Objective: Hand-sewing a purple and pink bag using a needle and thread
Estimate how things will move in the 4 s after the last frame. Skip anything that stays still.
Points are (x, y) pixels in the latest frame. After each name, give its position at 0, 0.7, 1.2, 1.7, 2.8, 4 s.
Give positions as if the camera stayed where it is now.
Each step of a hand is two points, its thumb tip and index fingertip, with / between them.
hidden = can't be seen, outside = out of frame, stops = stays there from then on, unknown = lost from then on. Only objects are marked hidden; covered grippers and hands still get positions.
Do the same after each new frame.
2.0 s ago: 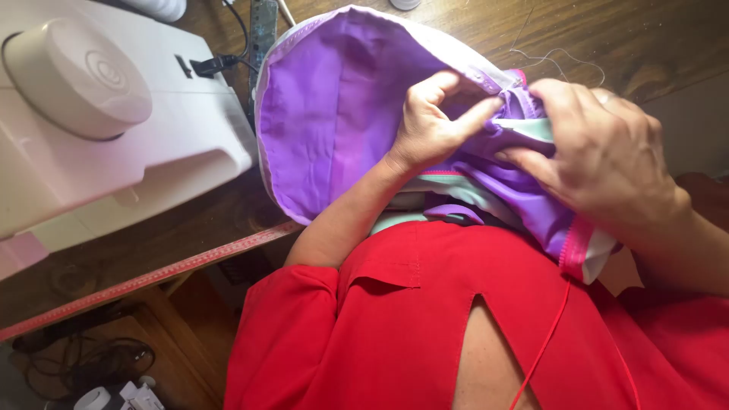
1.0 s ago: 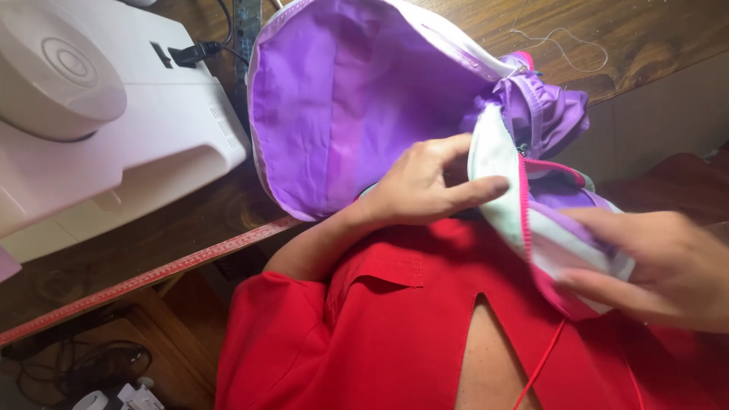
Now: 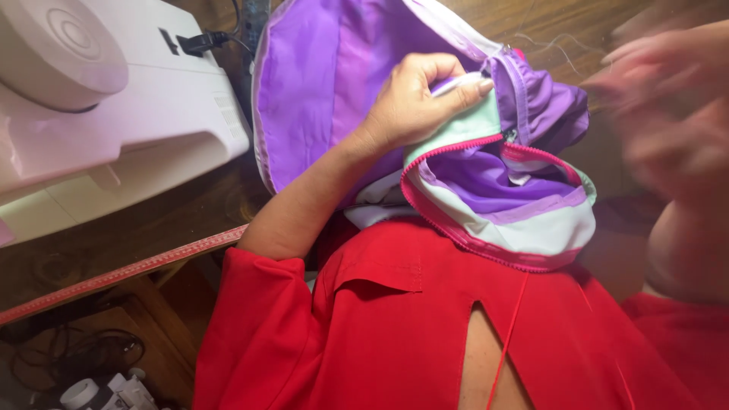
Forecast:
purple and pink bag: (439, 131) (480, 153) (470, 132) (451, 114) (409, 126) (411, 120)
left hand: (488, 91)/(465, 106) (469, 191)/(474, 192) (448, 114)/(459, 101) (484, 83)/(464, 84) (524, 92)/(456, 124) (516, 94)/(504, 131)
right hand: (563, 87)/(570, 84) (605, 295)/(572, 226) (361, 199)/(338, 171) (402, 210)/(374, 190) (516, 135)/(531, 123) (519, 148)/(529, 133)

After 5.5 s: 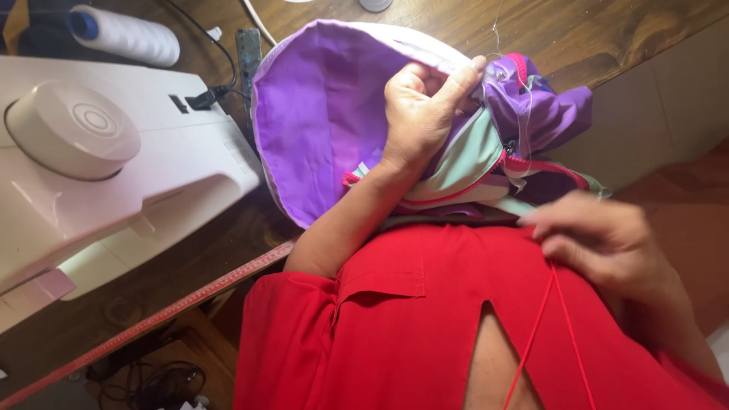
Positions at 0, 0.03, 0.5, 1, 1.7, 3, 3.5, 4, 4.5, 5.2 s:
purple and pink bag: (410, 131) (411, 132) (421, 123) (427, 115) (431, 121) stops
metal thread snips on a red cord: hidden hidden hidden (624, 104) (563, 100) (552, 95) (553, 93) (549, 96) (542, 104) (545, 105)
left hand: (482, 60)/(472, 68) (482, 60)/(473, 69) (490, 68)/(490, 75) (514, 90)/(504, 95) (509, 95)/(506, 83) (501, 69)/(503, 96) (502, 72)/(505, 92) (502, 75)/(505, 95) (500, 76)/(503, 100) (493, 80)/(496, 93)
right hand: (548, 230)/(533, 211) (551, 236)/(523, 220) (573, 276)/(580, 254) (637, 152)/(643, 83) (586, 121)/(567, 102) (564, 105)/(603, 100) (562, 109)/(597, 85) (551, 113)/(582, 82) (551, 122)/(572, 95) (555, 114)/(580, 94)

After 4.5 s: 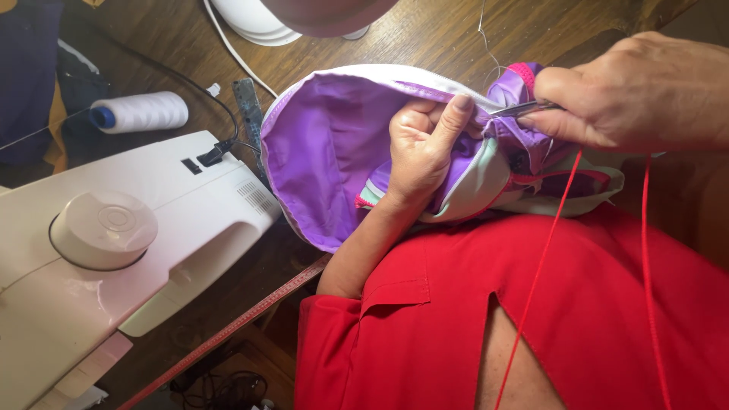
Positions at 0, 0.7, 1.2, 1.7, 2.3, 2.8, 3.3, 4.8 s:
purple and pink bag: (416, 150) (415, 149) (421, 136) (420, 150) (415, 149) (410, 143) stops
metal thread snips on a red cord: (527, 109) (526, 113) (531, 167) (516, 99) (544, 134) (521, 118) stops
left hand: (467, 101)/(477, 119) (462, 104)/(470, 113) (431, 83)/(438, 92) (445, 92)/(444, 90) (474, 114)/(457, 95) (465, 105)/(451, 87) (464, 105)/(451, 87) (465, 116)/(446, 89)
right hand: (538, 127)/(559, 95) (536, 122)/(562, 98) (511, 174)/(524, 151) (478, 111)/(474, 105) (512, 132)/(519, 117) (540, 109)/(571, 151) (541, 111)/(550, 158) (538, 119)/(547, 156)

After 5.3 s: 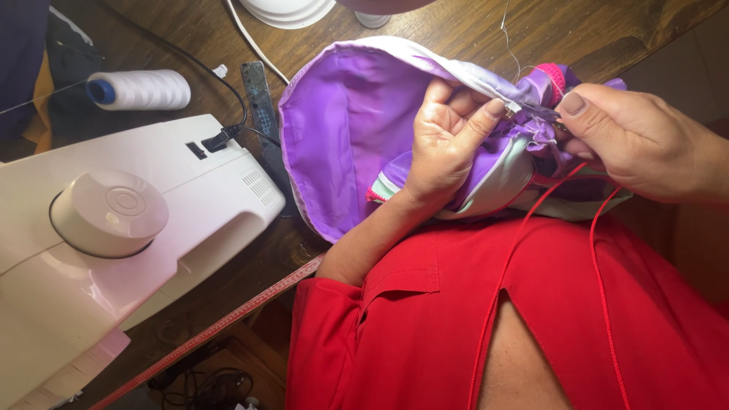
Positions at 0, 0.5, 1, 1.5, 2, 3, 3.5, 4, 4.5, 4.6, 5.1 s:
right hand: (562, 102)/(585, 150) (568, 107)/(588, 155) (572, 104)/(571, 156) (557, 98)/(560, 149) (546, 106)/(575, 142) (539, 105)/(584, 142) (545, 105)/(562, 146) (543, 106)/(574, 150) (545, 110)/(564, 158) (545, 109)/(564, 157) (540, 111)/(585, 154)

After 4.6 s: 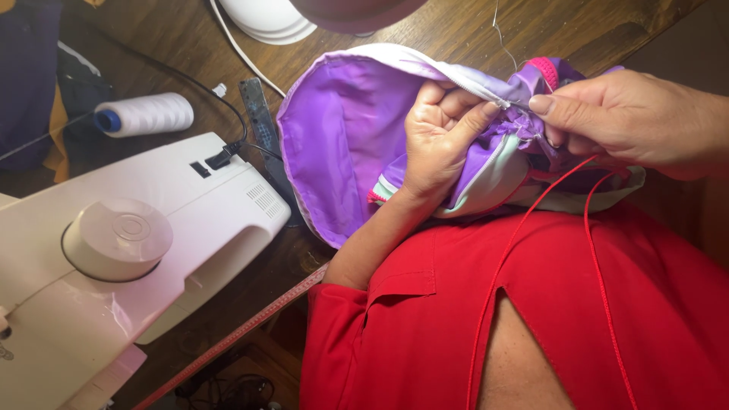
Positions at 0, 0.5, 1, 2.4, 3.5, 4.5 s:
purple and pink bag: (431, 139) (427, 135) (429, 136) (428, 132) (433, 134) (444, 124)
left hand: (497, 107)/(475, 83) (497, 107)/(478, 78) (496, 108)/(477, 80) (505, 106)/(482, 82) (528, 137)/(501, 105) (525, 133)/(503, 112)
right hand: (534, 101)/(558, 149) (529, 103)/(579, 144) (523, 103)/(562, 151) (530, 91)/(554, 136) (554, 146)/(561, 98) (545, 141)/(550, 118)

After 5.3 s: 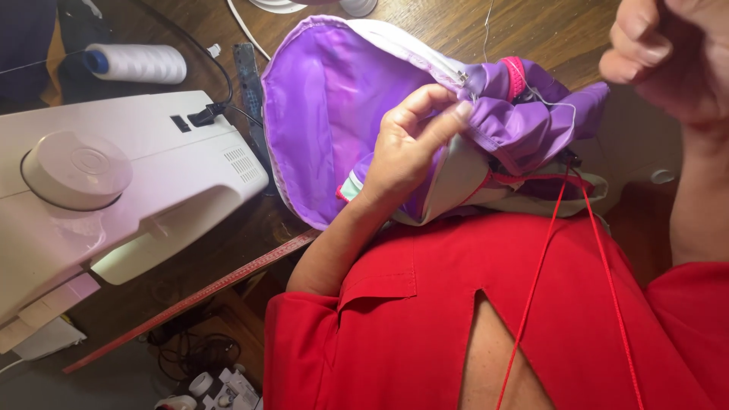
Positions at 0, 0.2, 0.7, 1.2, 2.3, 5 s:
purple and pink bag: (416, 125) (414, 129) (406, 128) (401, 132) (416, 124) (398, 159)
loose white thread: (526, 88) (526, 88) (526, 88) (526, 88) (526, 88) (594, 74)
left hand: (468, 115)/(466, 104) (465, 108)/(469, 110) (471, 112)/(478, 116) (459, 124)/(458, 114) (446, 113)/(453, 109) (473, 131)/(472, 144)
right hand: (657, 3)/(638, 21) (527, 68)/(531, 56) (548, 98)/(477, 115) (475, 99)/(488, 103) (469, 55)/(506, 27) (522, 146)/(530, 51)

